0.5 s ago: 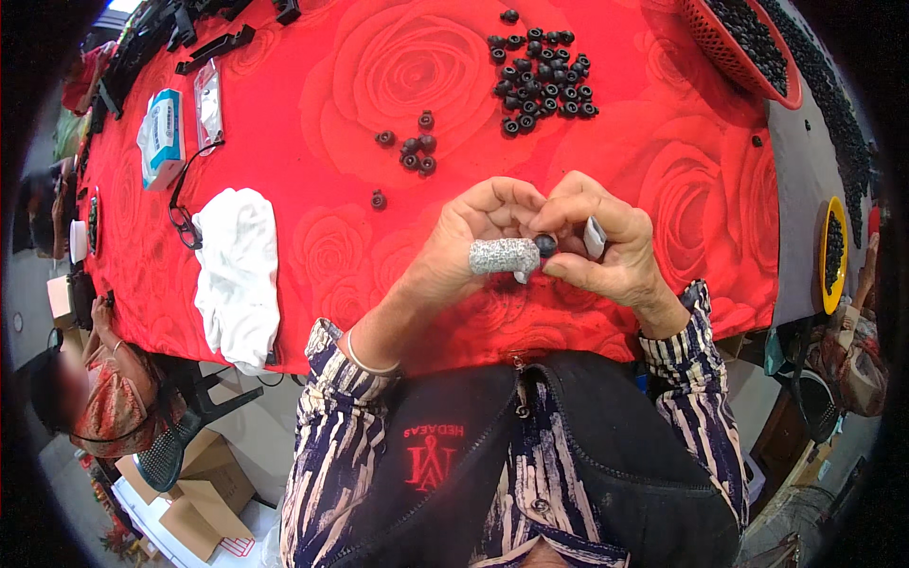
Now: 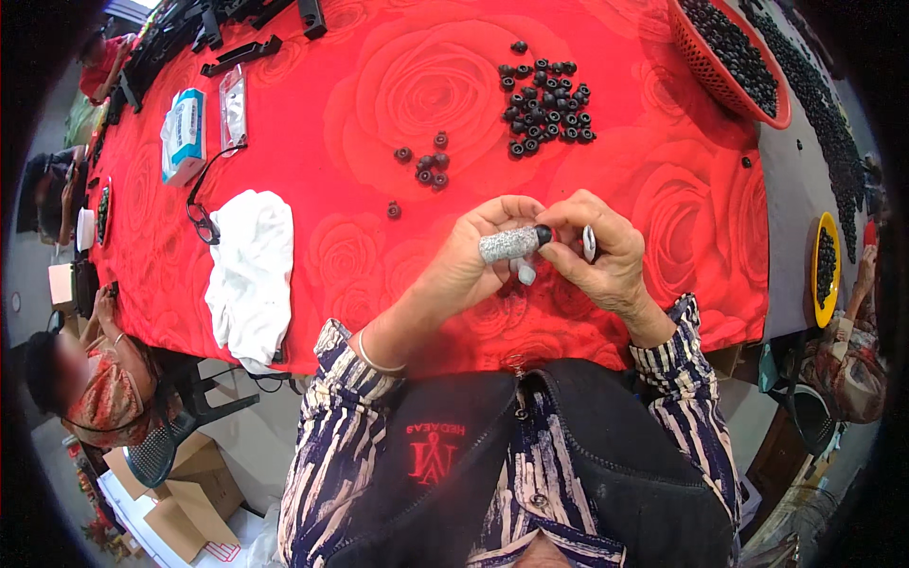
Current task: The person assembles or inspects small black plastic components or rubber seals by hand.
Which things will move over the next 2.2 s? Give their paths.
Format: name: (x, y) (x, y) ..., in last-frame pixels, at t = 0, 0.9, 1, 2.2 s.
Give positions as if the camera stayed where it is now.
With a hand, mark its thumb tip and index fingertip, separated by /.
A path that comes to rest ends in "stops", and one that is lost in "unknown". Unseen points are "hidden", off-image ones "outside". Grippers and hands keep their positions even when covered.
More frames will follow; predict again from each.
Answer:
left hand: (515, 220)/(534, 206) (519, 218)/(529, 194) (519, 218)/(530, 195) (522, 224)/(545, 233)

